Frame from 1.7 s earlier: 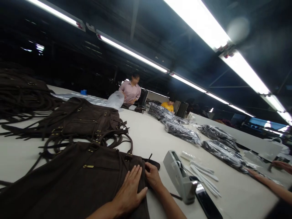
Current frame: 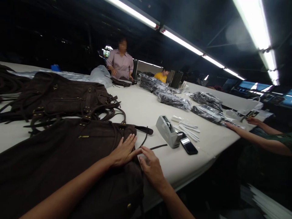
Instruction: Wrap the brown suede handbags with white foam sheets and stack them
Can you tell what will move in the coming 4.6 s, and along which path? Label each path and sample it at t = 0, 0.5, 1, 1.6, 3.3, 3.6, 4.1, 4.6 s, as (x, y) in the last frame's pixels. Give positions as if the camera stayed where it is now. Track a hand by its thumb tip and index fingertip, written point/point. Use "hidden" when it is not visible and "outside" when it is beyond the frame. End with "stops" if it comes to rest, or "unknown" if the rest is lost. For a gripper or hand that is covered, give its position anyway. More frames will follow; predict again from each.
brown suede handbag: (80, 165) (76, 174) (93, 162) (94, 161) (50, 192) (49, 194) (56, 184) (68, 180)
left hand: (141, 148)/(137, 136) (138, 141)/(138, 137) (148, 130)/(144, 126) (150, 136)/(145, 128) outside outside outside outside
right hand: (142, 156)/(138, 148) outside/(140, 182) (158, 174)/(153, 163) (154, 169)/(154, 167) unknown

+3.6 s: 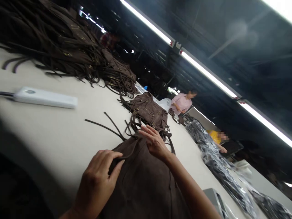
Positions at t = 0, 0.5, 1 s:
brown suede handbag: (144, 186) (142, 179) (140, 180)
left hand: (120, 161)/(122, 159) (122, 164)/(118, 170) (113, 161)/(113, 160)
right hand: (149, 143)/(138, 135) (143, 129)/(142, 127) (139, 132)/(138, 133)

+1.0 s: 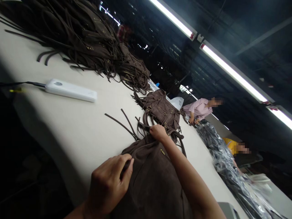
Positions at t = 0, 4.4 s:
brown suede handbag: (154, 182) (172, 187)
left hand: (131, 161)/(132, 160) (141, 194)/(154, 190)
right hand: (152, 130)/(151, 132) outside

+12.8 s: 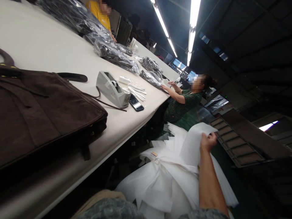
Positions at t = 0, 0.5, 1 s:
brown suede handbag: (34, 116) outside outside
white foam sheet: (197, 143) (183, 139) (136, 125)

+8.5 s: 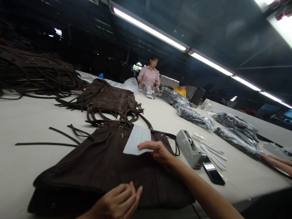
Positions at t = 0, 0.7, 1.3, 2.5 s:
brown suede handbag: (121, 167) (123, 165) (127, 166) (120, 164)
white foam sheet: (138, 141) (140, 147) (142, 142) (137, 166)
left hand: (132, 202)/(142, 192) (114, 214)/(132, 192) (144, 161)/(147, 152) (140, 175)/(144, 160)
right hand: (147, 152)/(138, 150) (146, 170)/(136, 168) (147, 170)/(135, 170) outside

